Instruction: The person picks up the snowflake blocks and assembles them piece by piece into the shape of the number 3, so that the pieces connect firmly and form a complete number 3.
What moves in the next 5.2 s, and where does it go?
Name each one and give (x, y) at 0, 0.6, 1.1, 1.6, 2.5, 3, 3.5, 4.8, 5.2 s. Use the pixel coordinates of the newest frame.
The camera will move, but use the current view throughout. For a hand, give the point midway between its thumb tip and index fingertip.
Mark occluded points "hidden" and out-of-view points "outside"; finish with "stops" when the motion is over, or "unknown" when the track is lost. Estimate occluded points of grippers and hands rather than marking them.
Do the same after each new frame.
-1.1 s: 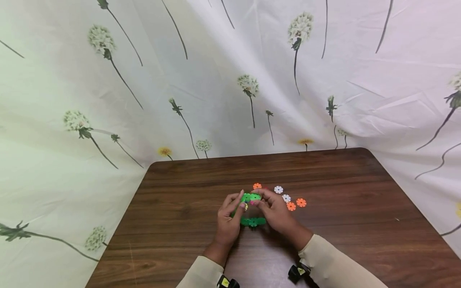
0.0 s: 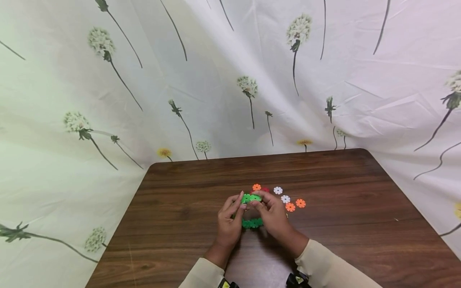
green snowflake block assembly: (244, 213) (244, 212) (237, 210) (233, 210) stops
green snowflake block: (255, 198) (254, 198) (248, 198) (242, 197) (239, 197) (239, 197) (239, 198) (242, 198) (243, 198)
yellow snowflake block: (243, 207) (243, 207) (243, 207) (243, 207) (243, 207) (243, 207) (243, 208) (251, 196) (255, 194)
left hand: (234, 198) (235, 199) (230, 198) (226, 197) (226, 199) (225, 199) (225, 199) (228, 199) (229, 199)
right hand: (242, 198) (240, 198) (240, 196) (247, 192) (237, 199) (233, 203) (232, 207) (240, 199) (246, 195)

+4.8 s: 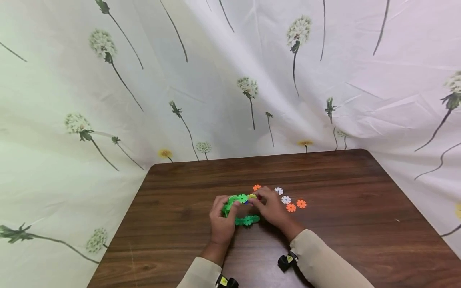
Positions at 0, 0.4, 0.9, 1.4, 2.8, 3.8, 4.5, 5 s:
yellow snowflake block: (285, 216) (285, 216) (285, 216) (285, 216) (285, 216) (285, 216) (282, 215) (280, 206)
right hand: (240, 199) (246, 196) (245, 198) (243, 201) (258, 191) (269, 215) (270, 216) (268, 207)

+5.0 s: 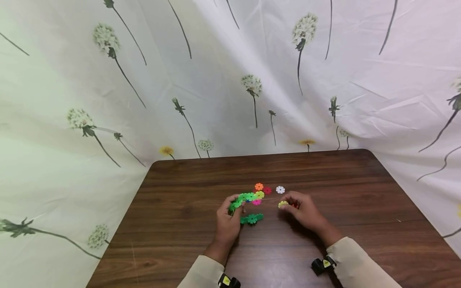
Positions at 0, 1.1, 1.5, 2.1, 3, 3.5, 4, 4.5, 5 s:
green snowflake block assembly: (238, 207) (244, 207) (250, 210) (253, 213) (255, 217) (255, 218) (255, 219) (252, 221) (251, 221)
green snowflake block: (251, 197) (257, 197) (263, 200) (266, 205) (269, 210) (270, 210) (268, 209) (266, 206) (263, 207)
yellow snowflake block: (259, 195) (265, 194) (272, 200) (275, 205) (278, 210) (278, 212) (276, 209) (274, 205) (270, 206)
yellow snowflake block: (283, 205) (278, 190) (276, 184) (259, 192) (259, 200) (259, 203) (256, 201) (254, 199) (250, 199)
left hand: (234, 200) (242, 199) (248, 201) (250, 204) (254, 209) (254, 210) (252, 209) (246, 204) (239, 196)
right hand: (270, 206) (267, 187) (265, 182) (250, 188) (249, 194) (248, 197) (247, 208) (243, 204) (242, 205)

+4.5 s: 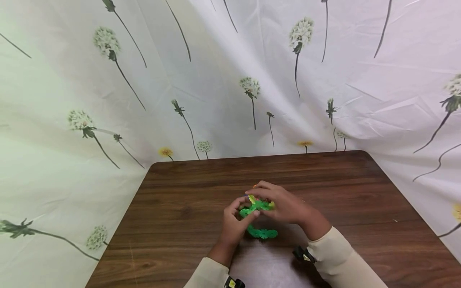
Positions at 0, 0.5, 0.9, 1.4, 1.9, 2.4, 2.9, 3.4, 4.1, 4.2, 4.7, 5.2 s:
green snowflake block assembly: (251, 221) (249, 222) (247, 220) (247, 221) (248, 221) (249, 218) (248, 213) (244, 211) (241, 210) (241, 211) stops
green snowflake block: (264, 206) (261, 207) (260, 206) (260, 205) (262, 206) (262, 204) (259, 200) (253, 198) (249, 198) (251, 198) (253, 199) (255, 200)
yellow snowflake block: (272, 206) (268, 207) (267, 205) (268, 202) (269, 203) (268, 201) (268, 199) (261, 197) (258, 196) (259, 197) (262, 197) (263, 199)
yellow snowflake block: (252, 199) (249, 199) (246, 199) (245, 199) (247, 201) (247, 198) (245, 197) (239, 195) (235, 196) (236, 196) (239, 198) (240, 199)
left hand: (245, 204) (238, 197) (235, 195) (235, 195) (238, 198) (239, 197) (237, 195) (232, 193) (228, 193) (228, 193) (231, 196) (232, 196)
right hand: (241, 204) (240, 205) (242, 206) (242, 207) (243, 209) (242, 206) (247, 200) (265, 198) (279, 193) (280, 195) (275, 199) (276, 199)

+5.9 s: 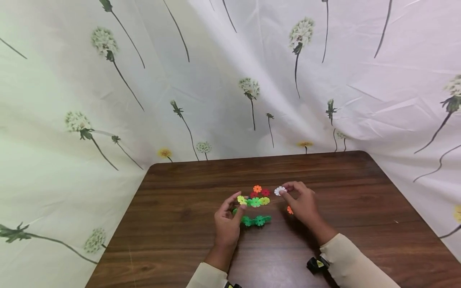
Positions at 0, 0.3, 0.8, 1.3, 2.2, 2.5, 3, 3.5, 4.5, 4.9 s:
white snowflake block: (281, 190) (277, 189) (268, 183) (254, 181) (242, 193) (240, 195) (238, 199) (239, 201) (237, 196) (236, 196)
right hand: (272, 190) (269, 186) (260, 181) (247, 179) (233, 191) (231, 193) (230, 198) (229, 199) (251, 179) (259, 179)

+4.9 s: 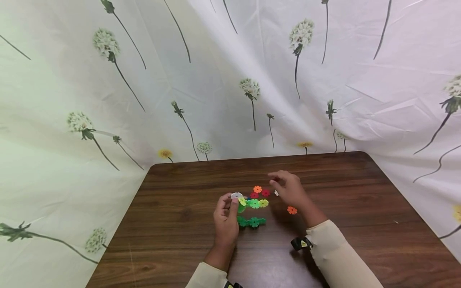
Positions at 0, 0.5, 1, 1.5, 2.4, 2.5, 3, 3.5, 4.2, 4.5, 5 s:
white snowflake block: (277, 193) (277, 193) (279, 192) (279, 189) (261, 183) (258, 185) (251, 190) (247, 191) (246, 193) (244, 192) (241, 194)
right hand: (260, 179) (267, 188) (269, 191) (267, 187) (251, 183) (247, 184) (240, 187) (237, 189) (234, 191) (233, 191) (231, 193)

